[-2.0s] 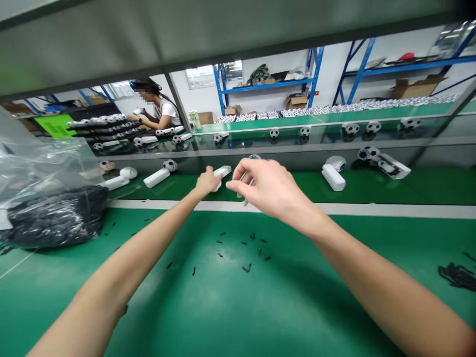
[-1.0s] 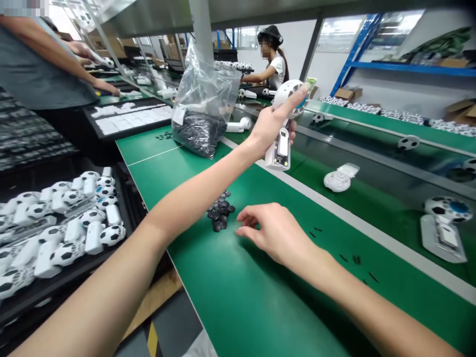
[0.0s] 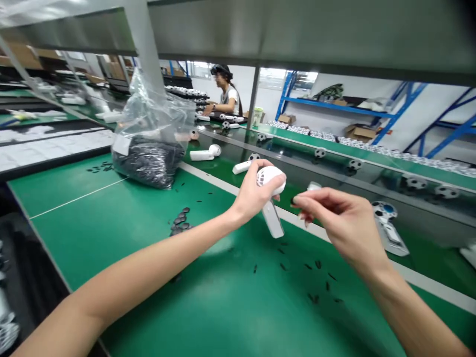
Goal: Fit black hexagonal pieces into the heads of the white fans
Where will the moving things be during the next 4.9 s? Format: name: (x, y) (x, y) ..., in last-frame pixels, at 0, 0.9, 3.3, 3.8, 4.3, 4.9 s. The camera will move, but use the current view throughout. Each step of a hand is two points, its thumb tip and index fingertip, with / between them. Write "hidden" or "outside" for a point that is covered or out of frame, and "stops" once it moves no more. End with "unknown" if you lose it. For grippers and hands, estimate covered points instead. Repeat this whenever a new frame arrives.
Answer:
white soccer-ball fan: (271, 196) (283, 206) hidden hidden hidden outside
pile of black polygon pieces: (180, 223) (180, 223) (180, 223) (180, 223) (165, 257) (170, 257)
left hand: (289, 175)/(273, 170) (312, 200)/(289, 182) unknown
right hand: (288, 202)/(290, 208) (297, 199)/(293, 207) (246, 246)/(259, 222) (181, 181)/(189, 173) (167, 241)/(169, 229) (166, 245)/(170, 229)

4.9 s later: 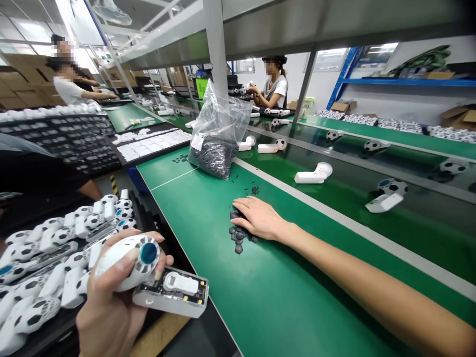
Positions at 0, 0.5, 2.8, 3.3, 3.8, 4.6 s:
white soccer-ball fan: (152, 277) (156, 277) hidden hidden hidden (357, 199)
pile of black polygon pieces: (240, 230) hidden (392, 307) stops
black polygon piece: hidden hidden hidden (371, 231) (356, 222) (393, 205)
right hand: (230, 221)/(230, 210) (222, 248)/(219, 224) outside outside/(450, 306) (355, 221)/(351, 221) (393, 200)/(388, 207)

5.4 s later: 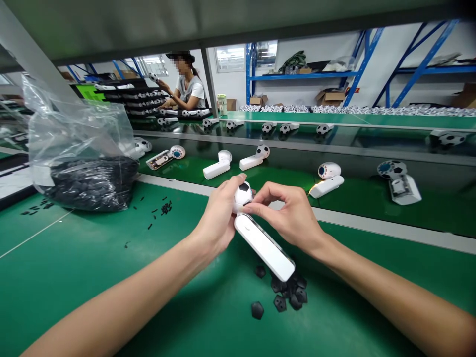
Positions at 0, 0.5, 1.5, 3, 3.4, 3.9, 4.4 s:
white soccer-ball fan: (255, 232) (254, 232) (228, 194) (250, 224) (249, 231) (248, 239) (253, 244)
black polygon piece: (246, 204) (260, 204) hidden hidden hidden hidden hidden
black polygon piece: hidden hidden (270, 248) (271, 229) (270, 235) hidden hidden
left hand: (247, 172)/(243, 187) (257, 172)/(249, 186) (247, 167)/(238, 171) (261, 214)/(267, 215) (269, 228)/(268, 225) (272, 248)/(269, 237) (281, 251)/(277, 245)
right hand: (242, 206)/(252, 211) (238, 208)/(267, 196) (272, 255)/(276, 256) (265, 244)/(276, 243) (262, 260)/(276, 245) (260, 272)/(279, 236) (255, 265)/(291, 237)

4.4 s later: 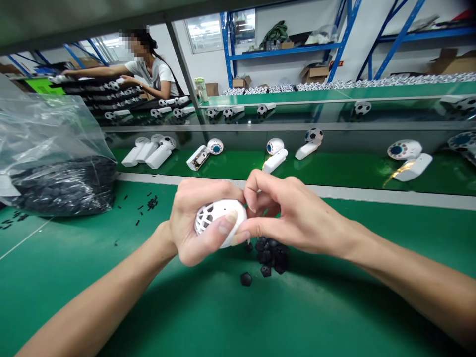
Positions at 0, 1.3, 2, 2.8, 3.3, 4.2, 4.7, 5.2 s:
white soccer-ball fan: (222, 222) (207, 229) (207, 233) (207, 179) (205, 176) (221, 155) (231, 151) (231, 159)
black polygon piece: hidden (228, 232) (229, 233) (210, 174) (212, 171) (225, 172) hidden hidden
black polygon piece: hidden hidden hidden (250, 229) (250, 224) (249, 174) (245, 182) (237, 183)
left hand: (244, 223)/(248, 220) (216, 237)/(242, 213) (226, 246)/(240, 219) (205, 150)/(211, 161) (210, 143)/(198, 177) (224, 161)/(223, 150) (230, 166)/(241, 169) (251, 182)/(239, 177)
right hand: (226, 240)/(260, 211) (212, 265)/(246, 225) (200, 280)/(248, 222) (254, 225)/(252, 226) (249, 227)/(253, 226) (250, 175)/(248, 176) (235, 183)/(252, 186) (238, 188)/(243, 196)

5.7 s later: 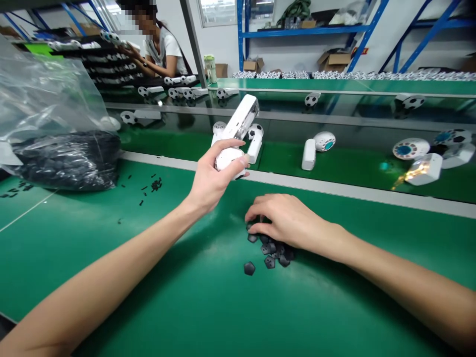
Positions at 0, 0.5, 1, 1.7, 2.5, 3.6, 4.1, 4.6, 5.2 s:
white soccer-ball fan: (237, 138) (232, 142) (233, 138) (246, 147) (255, 154) (253, 151) (264, 154) (278, 169) (297, 184)
black polygon piece: (243, 172) (237, 173) (231, 171) (243, 185) (244, 195) (244, 194) hidden hidden hidden
black polygon piece: (251, 226) (253, 206) (259, 181) (259, 173) (267, 168) (271, 166) (256, 182) hidden hidden
left hand: (254, 158)/(243, 147) (244, 151)/(239, 143) (243, 157)/(233, 143) (250, 152)/(242, 152) (262, 164)/(255, 157) (259, 159)/(253, 150) (247, 165)/(240, 151) (265, 185)/(250, 159) (281, 201)/(271, 170)
right hand: (251, 227)/(250, 228) (249, 210)/(245, 212) (254, 187)/(253, 187) (262, 173)/(257, 177) (268, 165)/(270, 169) (273, 166)/(269, 172) (243, 188)/(265, 189) (241, 205)/(250, 198) (250, 217)/(250, 221)

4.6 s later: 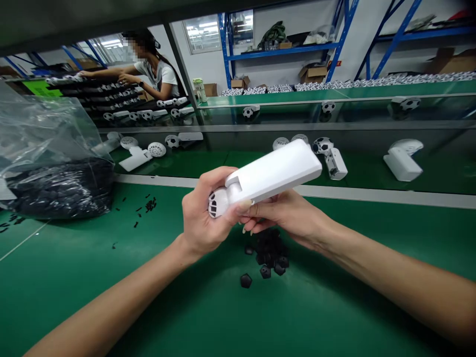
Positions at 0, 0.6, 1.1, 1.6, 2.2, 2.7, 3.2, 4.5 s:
white soccer-ball fan: (259, 181) (274, 195) (258, 176) (256, 173) (266, 183) (263, 182) (231, 141) (220, 159)
black polygon piece: hidden hidden hidden (237, 207) hidden hidden (220, 178) (228, 192)
left hand: (248, 198)/(234, 175) (260, 212)/(251, 184) (242, 195)/(235, 172) (233, 195)/(231, 170) (250, 213)/(249, 181) (250, 206)/(239, 176) (208, 158)/(214, 153) (236, 170)/(229, 165)
right hand: (227, 219)/(238, 211) (231, 230)/(237, 234) (227, 217)/(236, 197) (232, 211)/(239, 210) (230, 230)/(237, 209) (220, 218)/(226, 192) (235, 220)/(246, 221) (242, 195)/(249, 189)

